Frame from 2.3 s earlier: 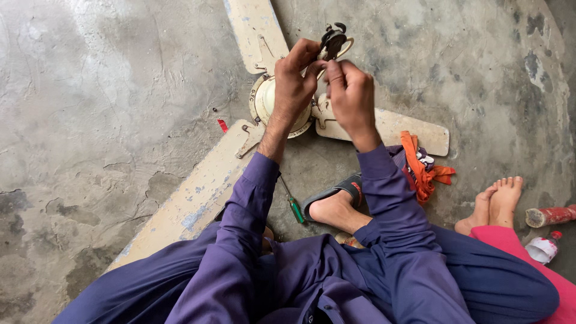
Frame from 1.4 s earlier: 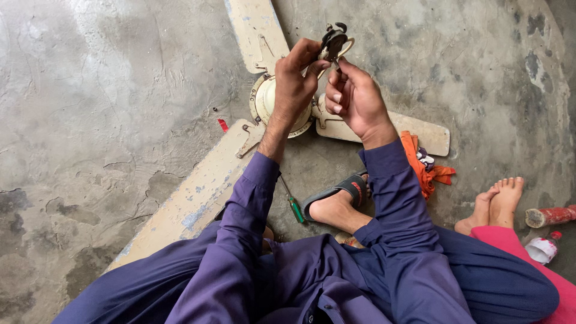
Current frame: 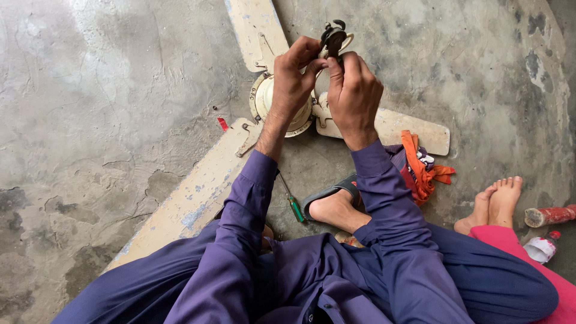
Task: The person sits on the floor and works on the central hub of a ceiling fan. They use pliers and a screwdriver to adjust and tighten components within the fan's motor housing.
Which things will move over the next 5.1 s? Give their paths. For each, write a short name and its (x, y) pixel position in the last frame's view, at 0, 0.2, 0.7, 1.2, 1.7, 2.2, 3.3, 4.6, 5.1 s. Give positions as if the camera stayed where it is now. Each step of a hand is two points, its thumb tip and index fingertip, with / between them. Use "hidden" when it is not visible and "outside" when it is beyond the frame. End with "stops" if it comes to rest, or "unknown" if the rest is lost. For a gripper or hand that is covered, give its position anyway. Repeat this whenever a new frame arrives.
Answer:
right hand: (330, 55)/(340, 60) (333, 52)/(328, 78) (327, 59)/(337, 61) (339, 56)/(334, 67) (326, 62)/(337, 63) (328, 64)/(337, 68) (344, 52)/(329, 79) (327, 62)/(340, 68) (335, 57)/(329, 74)

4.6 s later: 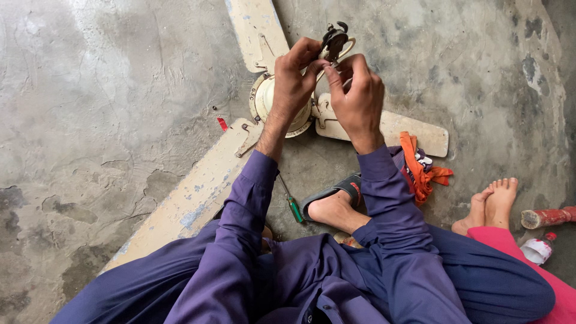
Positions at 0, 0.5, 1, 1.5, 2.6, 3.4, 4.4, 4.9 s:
right hand: (328, 64)/(340, 69) (336, 58)/(329, 75) (333, 66)/(343, 67) (333, 62)/(332, 73) (334, 66)/(334, 75) (332, 63)/(331, 73) (335, 64)/(333, 76) (347, 69)/(339, 87)

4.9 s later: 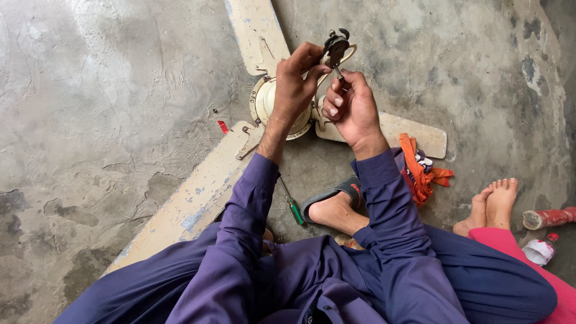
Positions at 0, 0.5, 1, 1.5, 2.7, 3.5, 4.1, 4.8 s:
ceiling fan downrod with black shackle: (336, 49) (331, 46) (332, 45) (335, 43) (335, 45) (328, 43) (312, 41) (308, 41)
metal bolt: (338, 74) (338, 80) hidden hidden (337, 61) (326, 66) (317, 64) (310, 62)
left hand: (328, 65)/(321, 55) (324, 62)/(318, 52) (326, 64)/(323, 50) (333, 68)/(324, 44) (326, 62)/(325, 43) (317, 60)/(315, 46) (301, 59)/(303, 44) (296, 57)/(298, 43)
right hand: (347, 71)/(340, 89) (349, 71)/(343, 66) (329, 58)/(333, 49) (335, 53)/(337, 44) (334, 73)/(339, 68) (329, 82)/(326, 79) (321, 74)/(323, 75) (309, 69)/(313, 67)

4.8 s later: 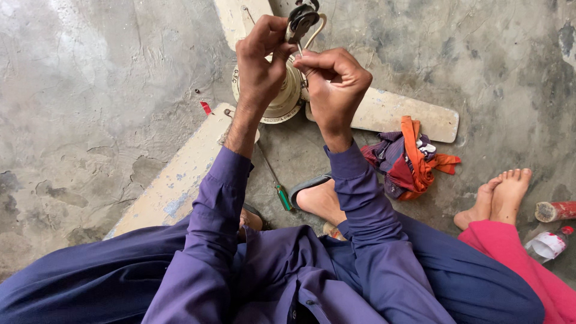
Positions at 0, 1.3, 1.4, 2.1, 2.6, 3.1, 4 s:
right hand: (299, 59)/(303, 57) (305, 40)/(305, 61) (307, 41)/(301, 63) (302, 53)/(311, 62) (303, 51)/(309, 58) stops

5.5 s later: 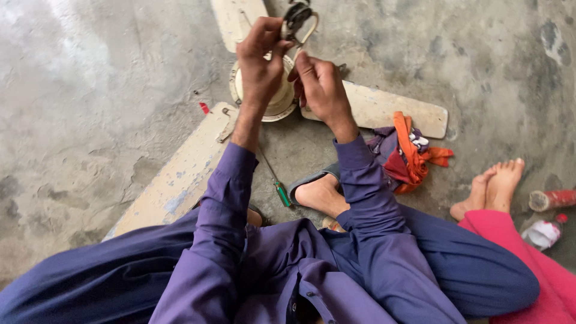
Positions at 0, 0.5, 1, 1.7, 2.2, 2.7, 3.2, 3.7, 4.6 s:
ceiling fan downrod with black shackle: (296, 18) (289, 13) (291, 18) (293, 28) (297, 30) (293, 26) stops
orange and teal pliers: (341, 69) (341, 69) (341, 69) (329, 67) (368, 38) (318, 105) (305, 91) stops
right hand: (300, 58)/(294, 83) (419, 109)/(419, 108) (337, 81)/(340, 81) (339, 60)/(349, 62) (387, 22)/(392, 29) (317, 77)/(320, 50) (307, 55)/(311, 32) (307, 58)/(306, 34) (308, 60)/(305, 36)

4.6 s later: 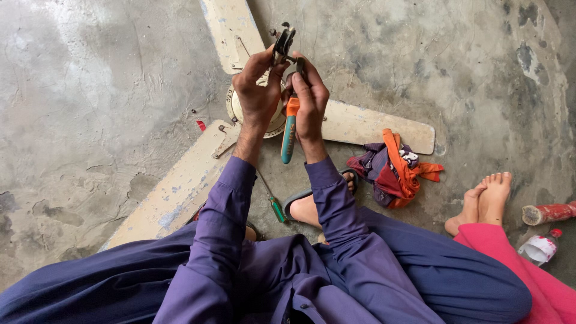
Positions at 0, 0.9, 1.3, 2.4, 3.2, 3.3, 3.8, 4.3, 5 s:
orange and teal pliers: (292, 106) (309, 127) (315, 124) (305, 103) (302, 107) stops
right hand: (299, 77)/(296, 54) (309, 100)/(300, 102) (303, 120)/(306, 78) (297, 108)/(310, 57) (293, 113)/(307, 61) stops

